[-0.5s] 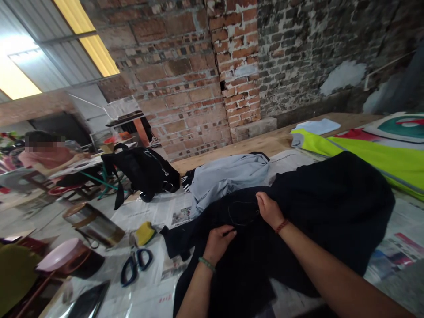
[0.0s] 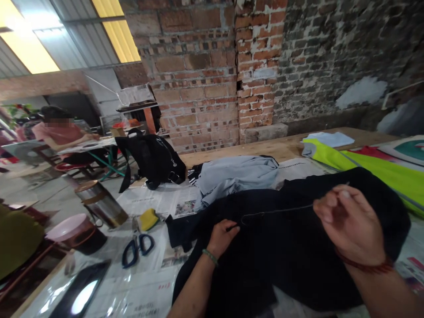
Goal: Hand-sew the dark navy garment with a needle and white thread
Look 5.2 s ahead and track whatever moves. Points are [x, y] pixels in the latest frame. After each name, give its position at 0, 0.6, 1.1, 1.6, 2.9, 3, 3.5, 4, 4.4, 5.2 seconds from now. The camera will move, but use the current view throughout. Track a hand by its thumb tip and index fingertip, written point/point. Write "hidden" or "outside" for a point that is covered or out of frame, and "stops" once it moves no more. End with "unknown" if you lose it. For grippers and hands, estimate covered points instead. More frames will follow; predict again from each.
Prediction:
dark navy garment: [291, 238] [289, 230] stops
needle with white thread: [345, 185] [251, 225] [246, 225] [245, 227] [243, 221] [244, 221] [246, 220] [252, 202] [245, 169] [245, 148]
right hand: [338, 195]/[337, 191] [260, 224]/[257, 229] [251, 229]/[247, 234] [250, 229]/[248, 236] [244, 219]/[244, 222] [246, 215]/[245, 219] [246, 216]/[248, 217] [252, 198]/[253, 200] [244, 169]/[246, 170] [245, 150]/[242, 151]

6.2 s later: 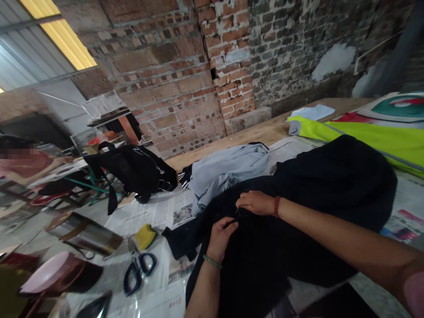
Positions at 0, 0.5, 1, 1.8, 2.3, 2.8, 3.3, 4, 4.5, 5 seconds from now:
needle with white thread: [237, 209] [239, 214] [238, 215] [237, 215] [236, 218] [237, 219] [237, 218] [232, 182] [232, 156] [240, 161]
right hand: [241, 206]/[238, 209] [242, 210]/[239, 216] [237, 211]/[229, 213] [244, 216]/[234, 211] [241, 225]/[237, 223] [240, 224]/[238, 223] [244, 224]/[241, 229] [232, 181]/[232, 183] [232, 159]/[232, 162] [241, 165]/[238, 168]

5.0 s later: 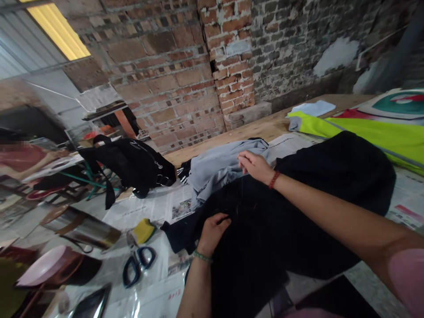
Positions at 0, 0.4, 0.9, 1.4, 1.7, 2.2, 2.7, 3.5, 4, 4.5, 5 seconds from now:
needle with white thread: [239, 156] [240, 219] [236, 218] [237, 218] [236, 218] [236, 217] [238, 217] [236, 212] [234, 214] [234, 216] [239, 210]
right hand: [240, 159]/[237, 163] [244, 221]/[241, 226] [243, 222]/[241, 227] [241, 220]/[240, 225] [242, 221]/[240, 226] [240, 219]/[238, 224] [242, 220]/[239, 218] [240, 209]/[234, 202] [236, 210]/[240, 222] [236, 215]/[235, 216] [238, 204]/[240, 209]

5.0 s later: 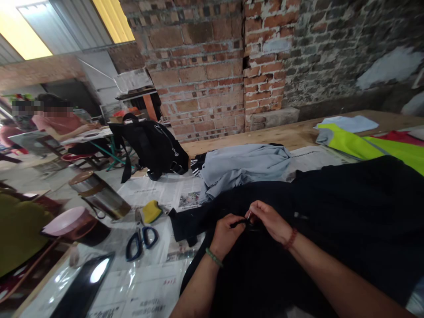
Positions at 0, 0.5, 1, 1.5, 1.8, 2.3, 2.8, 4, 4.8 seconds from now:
dark navy garment: [300, 230] [300, 229] [301, 232] [299, 236] [300, 238] [301, 239] stops
needle with white thread: [249, 213] [248, 211] [250, 208] [244, 182] [253, 180] [263, 171] [266, 143] [240, 208] [238, 211]
left hand: [244, 224]/[249, 222] [245, 222]/[248, 222] [245, 222]/[246, 224] [239, 220]/[237, 220] [240, 220]/[239, 221] [241, 221]/[239, 223] [237, 219]/[236, 220] [235, 221]/[234, 220] [237, 223]/[238, 222]
right hand: [250, 207]/[250, 213] [248, 214]/[245, 216] [250, 204]/[251, 211] [242, 179]/[245, 183] [252, 181]/[255, 185] [261, 170]/[261, 172] [264, 149]/[264, 147] [244, 207]/[240, 211] [240, 210]/[232, 206]

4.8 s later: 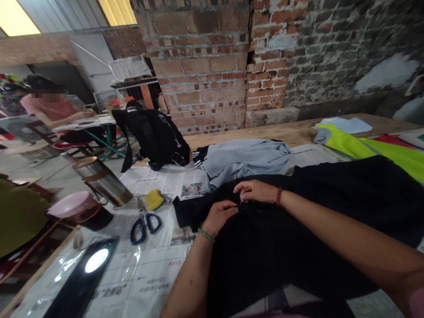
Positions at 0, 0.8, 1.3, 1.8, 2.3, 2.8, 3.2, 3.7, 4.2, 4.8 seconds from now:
needle with white thread: [240, 199] [241, 200] [240, 206] [245, 201] [251, 194] [248, 162] [257, 139] [259, 140] [253, 191] [260, 187]
right hand: [242, 198]/[235, 194] [248, 205]/[241, 201] [242, 210]/[239, 209] [248, 202]/[245, 205] [254, 190]/[251, 193] [249, 162]/[249, 162] [256, 141]/[256, 141] [259, 141]/[259, 143] [255, 190]/[252, 193] [263, 187]/[259, 187]

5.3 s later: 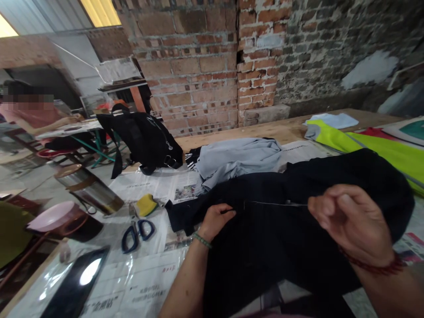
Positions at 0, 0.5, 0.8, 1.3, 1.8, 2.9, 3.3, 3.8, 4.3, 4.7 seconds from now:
needle with white thread: [329, 195] [295, 238] [242, 218] [240, 216] [240, 214] [236, 205] [238, 205] [242, 198] [251, 180] [256, 150]
left hand: [236, 213]/[236, 214] [235, 211]/[234, 213] [235, 211]/[235, 209] [236, 212]/[236, 209] [236, 213]/[240, 212] [232, 208]/[239, 207] [236, 209]/[241, 207] [239, 212]/[239, 214] [236, 210]/[235, 218] [236, 211]/[234, 217]
right hand: [337, 198]/[334, 196] [282, 224]/[275, 234] [246, 223]/[244, 228] [243, 221]/[241, 226] [241, 216]/[240, 222] [241, 205]/[236, 205] [239, 203]/[237, 205] [241, 194]/[244, 199] [251, 176]/[251, 178] [254, 154]/[255, 152]

